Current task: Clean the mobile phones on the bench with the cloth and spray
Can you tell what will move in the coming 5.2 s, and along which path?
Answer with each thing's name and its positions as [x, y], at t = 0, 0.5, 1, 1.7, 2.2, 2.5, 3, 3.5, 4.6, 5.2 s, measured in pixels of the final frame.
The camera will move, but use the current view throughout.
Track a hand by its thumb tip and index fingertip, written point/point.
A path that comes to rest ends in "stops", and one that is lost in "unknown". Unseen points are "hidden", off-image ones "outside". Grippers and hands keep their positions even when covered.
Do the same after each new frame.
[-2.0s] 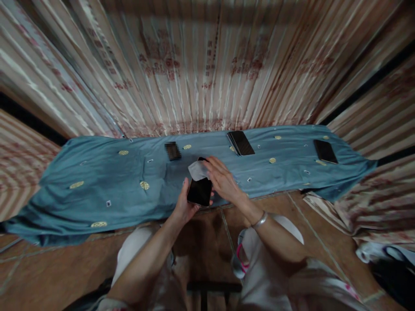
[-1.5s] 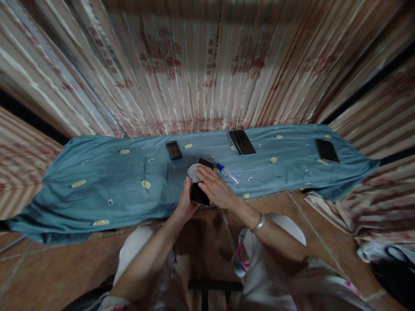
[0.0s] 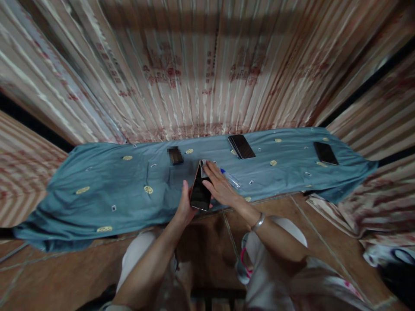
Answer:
smartphone in brown checkered case: [202, 186] [198, 181] [191, 180] [190, 177] [198, 180] [201, 182] [205, 185] [203, 184] [194, 179] [188, 178]
small grey cleaning cloth: [204, 171] [192, 187] [189, 193] [194, 185] [200, 176] [203, 170] [201, 167] [207, 167] [204, 182] [196, 196]
left hand: [188, 181]/[207, 180] [181, 178]/[201, 179] [177, 178]/[201, 182] [179, 178]/[194, 174] [187, 179]/[201, 175] [192, 181]/[202, 178] [197, 183]/[207, 180] [193, 181]/[206, 180] [186, 178]/[196, 173] [180, 178]/[195, 174]
right hand: [203, 182]/[201, 166] [192, 208]/[187, 186] [186, 221]/[181, 195] [194, 203]/[192, 182] [200, 190]/[199, 172] [202, 183]/[204, 168] [201, 180]/[200, 165] [208, 172]/[207, 163] [208, 172]/[196, 177] [201, 198]/[192, 192]

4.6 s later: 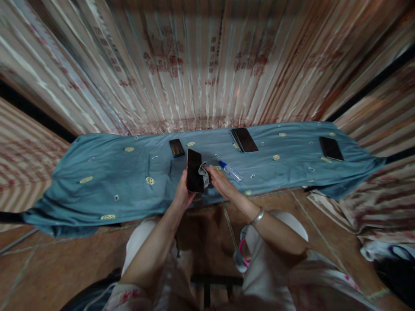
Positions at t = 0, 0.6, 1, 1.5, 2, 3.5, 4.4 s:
smartphone in brown checkered case: [195, 171] [189, 170] [192, 171] [191, 171] [195, 172] [200, 178] [197, 176]
small grey cleaning cloth: [204, 175] [197, 188] [195, 189] [194, 188] [195, 191] [194, 162] [190, 172]
left hand: [186, 170]/[196, 166] [181, 170]/[196, 166] [185, 170]/[198, 168] [186, 170]/[195, 168] [188, 172]/[197, 175] [189, 171]/[202, 169] [184, 170]/[197, 169]
right hand: [209, 164]/[197, 169] [201, 190]/[193, 184] [199, 189]/[194, 185] [200, 188]/[192, 184] [194, 190]/[189, 185] [200, 166]/[193, 158] [197, 175]/[188, 169]

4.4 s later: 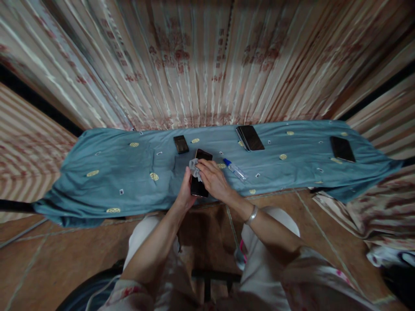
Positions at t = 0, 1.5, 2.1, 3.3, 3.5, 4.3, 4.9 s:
smartphone in brown checkered case: [201, 173] [205, 174] [209, 176] hidden hidden [194, 168] [188, 164]
small grey cleaning cloth: [195, 168] [216, 162] [214, 159] [196, 181] [194, 185] [193, 190] [197, 186]
left hand: [188, 167]/[201, 166] [194, 168]/[209, 167] [198, 171]/[213, 171] unknown
right hand: [201, 172]/[192, 165] [219, 160]/[213, 157] [217, 160]/[211, 157] [200, 184]/[191, 179] [198, 188]/[190, 185] [197, 190]/[191, 190] [201, 186]/[195, 185]

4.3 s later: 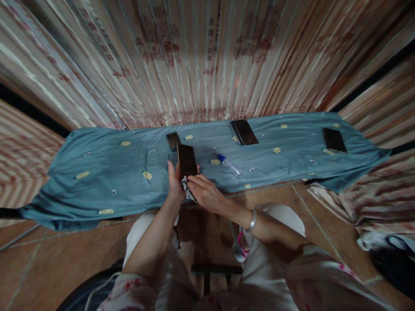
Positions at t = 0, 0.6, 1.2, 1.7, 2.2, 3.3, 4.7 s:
smartphone in brown checkered case: [187, 165] [181, 162] [189, 163] [196, 167] [201, 171] stops
small grey cleaning cloth: [187, 187] [191, 183] [196, 173] [196, 168] [193, 165] [193, 168] [212, 155]
left hand: [168, 162]/[190, 159] [161, 160]/[180, 156] [172, 162]/[189, 160] [180, 163]/[197, 163] [187, 164]/[202, 164] [188, 164]/[202, 166] [194, 165]/[207, 167]
right hand: [191, 188]/[184, 188] [195, 184]/[189, 182] [200, 174]/[195, 173] [200, 171]/[194, 167] [200, 170]/[191, 162] [199, 174]/[190, 171] [215, 153]/[207, 147]

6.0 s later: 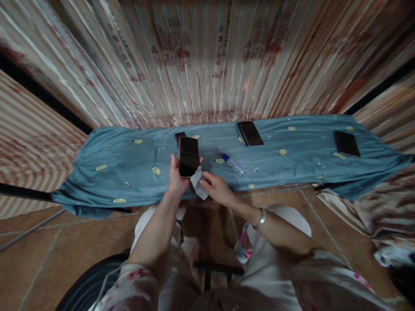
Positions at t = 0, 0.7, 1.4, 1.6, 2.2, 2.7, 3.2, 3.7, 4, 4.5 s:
smartphone in brown checkered case: [189, 156] [194, 158] [188, 157] [189, 155] [194, 154] [187, 159] [182, 158] [191, 162] [198, 166] [207, 172]
small grey cleaning cloth: [199, 183] [195, 176] [194, 177] [194, 177] [206, 173] [207, 176] [203, 171] [186, 171] [193, 161] [202, 150]
left hand: [173, 153]/[189, 149] [184, 158]/[196, 154] [188, 159]/[188, 150] [189, 159]/[183, 150] [188, 158]/[178, 150] [170, 153]/[194, 151] [167, 153]/[189, 153] [177, 157]/[198, 159] [186, 160]/[200, 156] [199, 162]/[210, 156]
right hand: [200, 181]/[196, 178] [201, 182]/[197, 177] [192, 176]/[190, 169] [192, 175]/[190, 170] [204, 166]/[201, 168] [203, 167]/[202, 170] [204, 162]/[201, 165] [196, 182]/[185, 168] [204, 173]/[191, 159] [208, 161]/[202, 146]

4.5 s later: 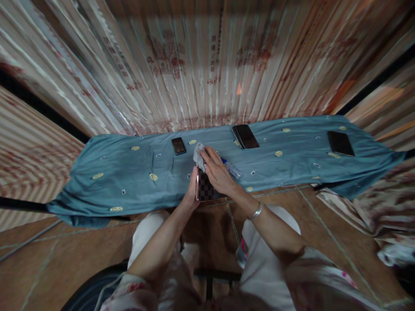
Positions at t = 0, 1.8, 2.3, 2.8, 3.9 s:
smartphone in brown checkered case: [205, 176] [183, 167] [189, 170] [194, 173] [187, 173]
small grey cleaning cloth: [199, 155] [181, 179] [181, 171] [183, 168] [187, 172]
left hand: [197, 167]/[207, 160] [173, 163]/[189, 164] unknown
right hand: [206, 166]/[199, 151] [191, 189]/[177, 176] [181, 188]/[181, 166] [183, 184]/[183, 161] [186, 190]/[187, 166]

